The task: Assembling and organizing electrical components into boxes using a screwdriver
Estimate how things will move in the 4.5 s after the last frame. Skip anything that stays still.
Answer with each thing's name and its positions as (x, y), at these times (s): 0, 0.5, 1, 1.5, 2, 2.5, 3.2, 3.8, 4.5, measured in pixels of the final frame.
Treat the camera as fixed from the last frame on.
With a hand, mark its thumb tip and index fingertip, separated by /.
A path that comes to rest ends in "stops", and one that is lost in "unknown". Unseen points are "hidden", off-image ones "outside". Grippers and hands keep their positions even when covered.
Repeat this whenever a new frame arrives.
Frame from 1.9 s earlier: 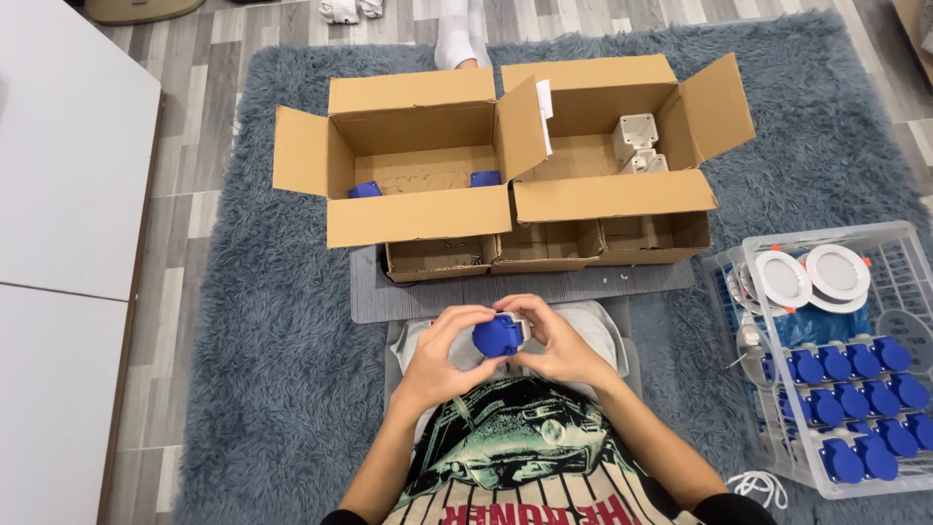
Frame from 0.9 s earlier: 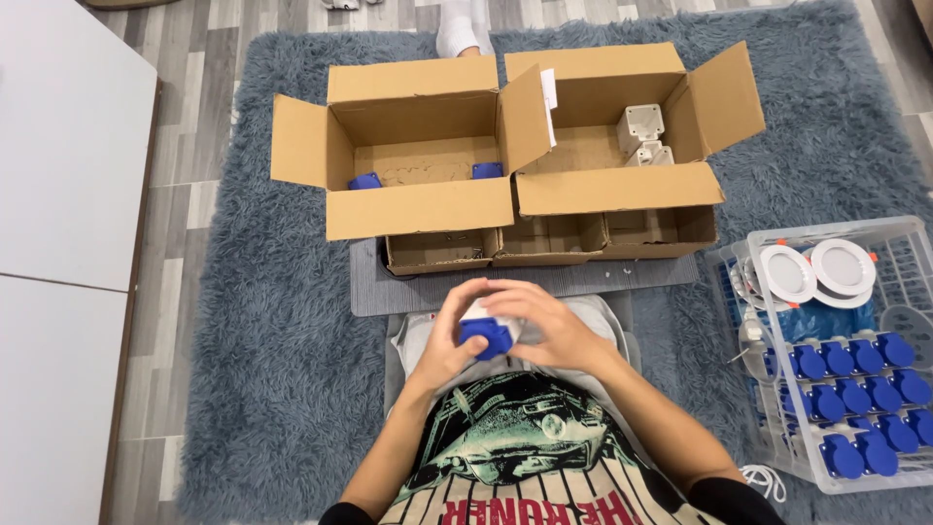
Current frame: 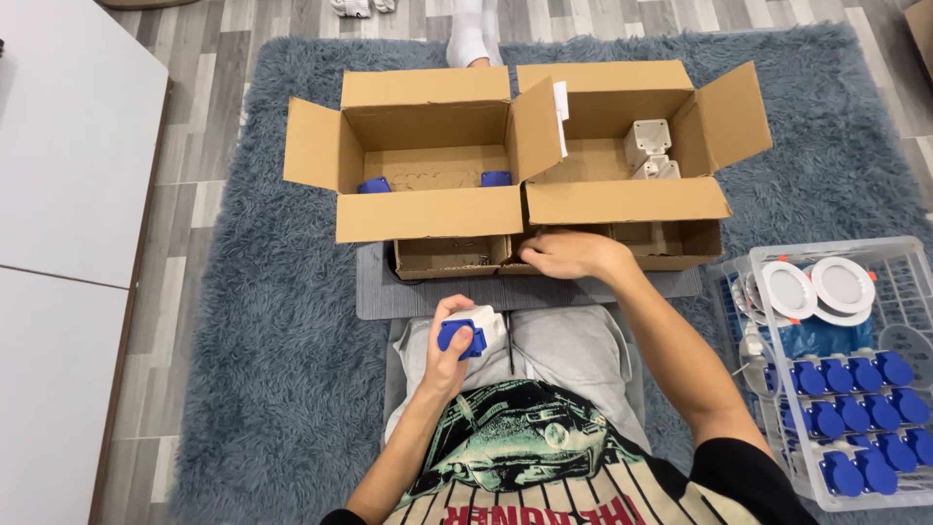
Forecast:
blue and white socket box: (471, 334) (474, 336) (475, 336) (475, 336) (472, 333) (469, 333) (469, 335) (476, 335) (487, 352)
small white plug cap: hidden hidden hidden hidden (523, 314) (502, 327) (501, 326) (504, 329) hidden
left hand: (469, 329)/(471, 306) (480, 335)/(476, 317) (474, 328)/(470, 316) (478, 328)/(476, 314) (470, 322)/(473, 310) (473, 326)/(471, 310) (482, 331)/(477, 313) (494, 340)/(478, 313) (514, 373)/(488, 333)
right hand: (518, 251)/(529, 261) (515, 254)/(531, 234) (527, 258)/(532, 230) (542, 250)/(538, 230) (523, 326)/(526, 314) (508, 333)/(502, 324) stops

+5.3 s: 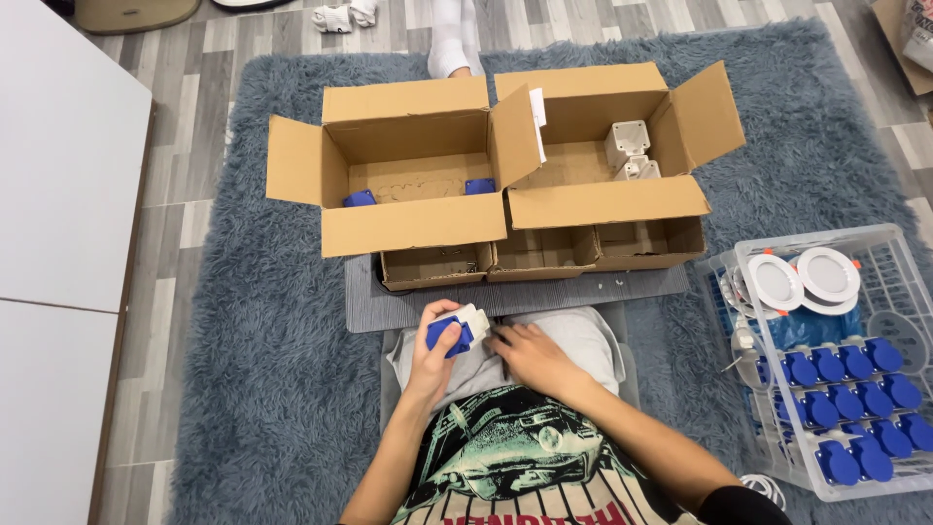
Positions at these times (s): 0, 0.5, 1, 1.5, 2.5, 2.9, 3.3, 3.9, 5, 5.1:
blue and white socket box: (456, 331) (459, 325) (467, 318) (487, 311) stops
orange-handled screwdriver: hidden hidden (506, 345) (521, 370) (561, 267) (503, 245) (514, 243) (560, 230) (564, 239) (565, 238)
left hand: (458, 323)/(457, 309) (474, 331)/(462, 303) (489, 336)/(468, 296) (503, 327)/(481, 288) (500, 316)/(490, 288) (502, 324)/(485, 286) (473, 299)/(456, 270) (448, 265)/(453, 254) (441, 278)/(444, 264) (446, 282)/(447, 270)
right hand: (509, 354)/(491, 343) (512, 349)/(503, 350) (535, 357)/(520, 353) (501, 372)/(491, 369) (599, 268)/(634, 243) (501, 253)/(504, 226) (512, 243)/(520, 213) (601, 214)/(627, 183) (598, 235)/(631, 198) (596, 236)/(631, 196)

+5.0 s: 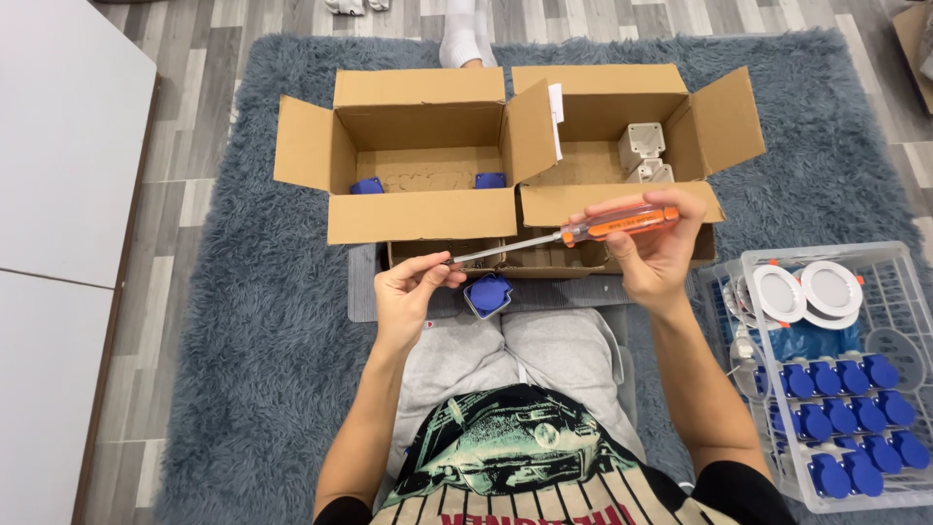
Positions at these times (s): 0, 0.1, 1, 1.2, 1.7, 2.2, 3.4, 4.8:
orange-handled screwdriver: (576, 233) (577, 233) (588, 228) (575, 219) (537, 229) (511, 243) (510, 257) (513, 263)
small metal screw: (449, 261) (452, 265) (508, 276) (507, 266) hidden hidden hidden hidden
left hand: (444, 267)/(448, 253) (449, 272)/(451, 259) (501, 318)/(481, 282) (509, 318)/(484, 278) (505, 314)/(496, 282) (506, 322)/(494, 291) stops
right hand: (611, 231)/(648, 196) (610, 232)/(649, 194) (604, 217)/(655, 154) (591, 208)/(622, 159) (541, 227)/(556, 168) (496, 247)/(496, 194) (528, 258)/(489, 228) (534, 267)/(494, 234)

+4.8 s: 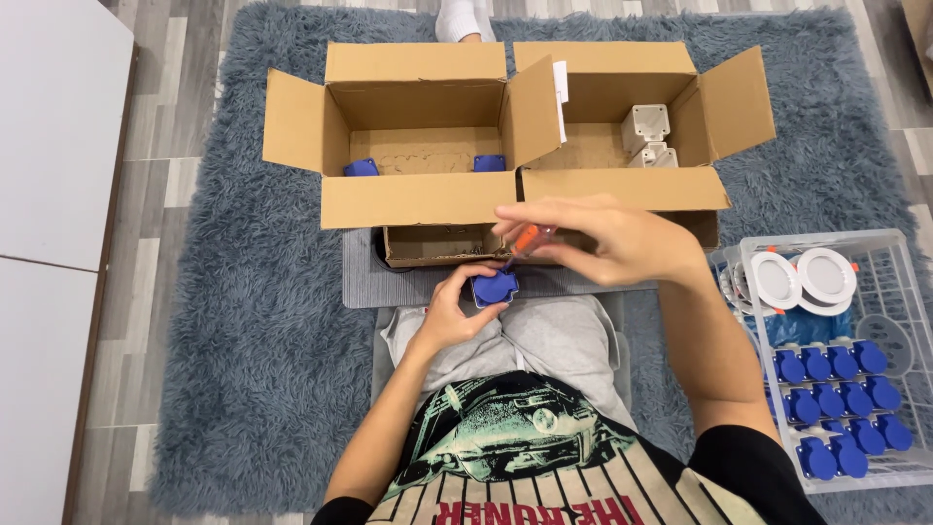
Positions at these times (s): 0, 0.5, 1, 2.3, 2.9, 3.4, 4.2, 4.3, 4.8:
orange-handled screwdriver: (519, 246) (520, 249) (521, 242) (524, 227) (538, 228) (576, 237) (585, 244) (584, 244) (576, 253)
left hand: (506, 306)/(494, 274) (507, 308)/(495, 276) (508, 307)/(496, 275) (503, 317)/(492, 277) (511, 310)/(482, 274) (457, 276)/(446, 242) (441, 278)/(446, 268) (445, 279)/(447, 268) (432, 274)/(438, 267)
right hand: (540, 251)/(501, 216) (519, 255)/(492, 215) (494, 238)/(489, 200) (525, 232)/(543, 202) (545, 229)/(570, 194) (617, 229)/(659, 195) (629, 237)/(670, 204) (626, 237)/(668, 205) (620, 249)/(659, 219)

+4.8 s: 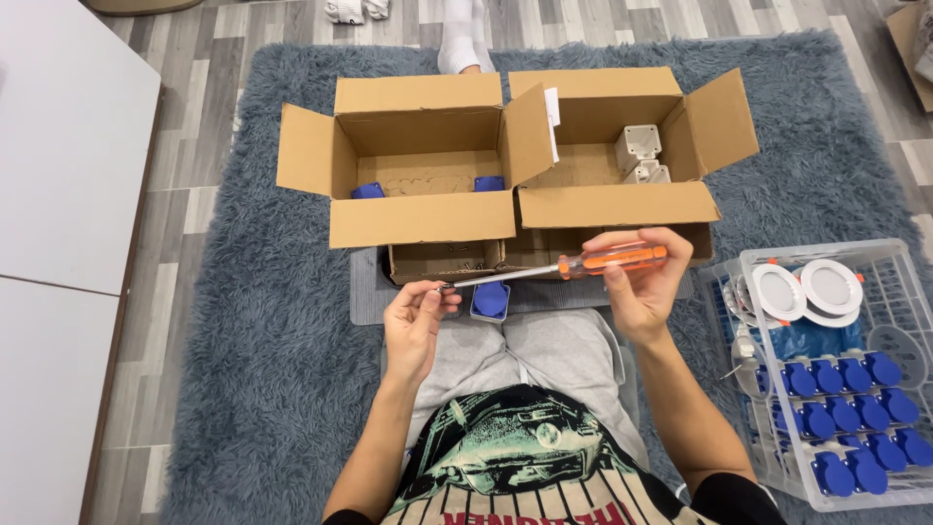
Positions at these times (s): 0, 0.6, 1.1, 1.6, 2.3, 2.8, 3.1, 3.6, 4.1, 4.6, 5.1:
orange-handled screwdriver: (570, 267) (560, 278) (589, 269) (575, 243) (526, 247) (521, 250) (525, 249) (516, 254) (521, 257) (518, 251) (524, 250)
small metal screw: (445, 287) (445, 291) (489, 315) (511, 280) hidden hidden hidden hidden hidden hidden hidden
left hand: (434, 292)/(440, 285) (435, 292)/(441, 287) (490, 325)/(488, 309) (511, 328)/(492, 290) (506, 321)/(496, 292) stops
right hand: (612, 262)/(647, 232) (602, 285)/(634, 261) (617, 261)/(668, 200) (592, 233)/(619, 189) (514, 249)/(516, 199) (527, 258)/(504, 214) (497, 253)/(499, 203) (513, 262)/(494, 221) (540, 262)/(498, 225) (499, 256)/(487, 203) (502, 249)/(493, 203)

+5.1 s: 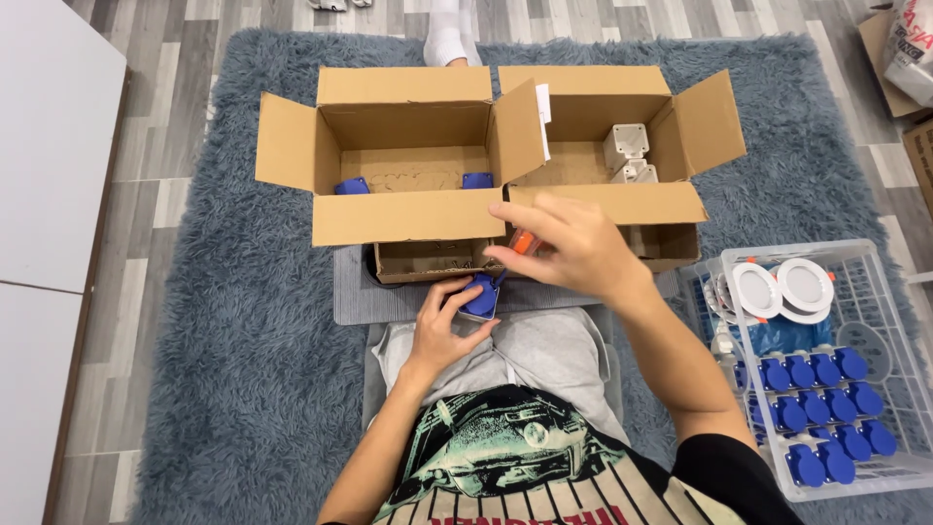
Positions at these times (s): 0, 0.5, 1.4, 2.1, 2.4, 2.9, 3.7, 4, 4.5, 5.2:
orange-handled screwdriver: (518, 249) (512, 257) (513, 261) (525, 255) (532, 233) (509, 243) (561, 267) (563, 270) (562, 276) (535, 309)
small metal screw: hidden hidden hidden hidden hidden hidden (442, 288) (446, 293) (452, 303) (464, 346)
left hand: (493, 318)/(481, 288) (493, 319)/(482, 288) (494, 317)/(481, 287) (493, 318)/(481, 289) (491, 318)/(482, 288) (488, 322)/(491, 291) (439, 294)/(442, 280) (441, 298)/(442, 292) (443, 306)/(448, 304) (483, 341)/(481, 314)
right hand: (495, 248)/(487, 201) (511, 265)/(489, 221) (484, 260)/(478, 218) (519, 263)/(516, 209) (542, 237)/(572, 188) (507, 249)/(514, 212) (595, 260)/(634, 224) (598, 264)/(636, 227) (599, 271)/(631, 230) (543, 306)/(568, 247)

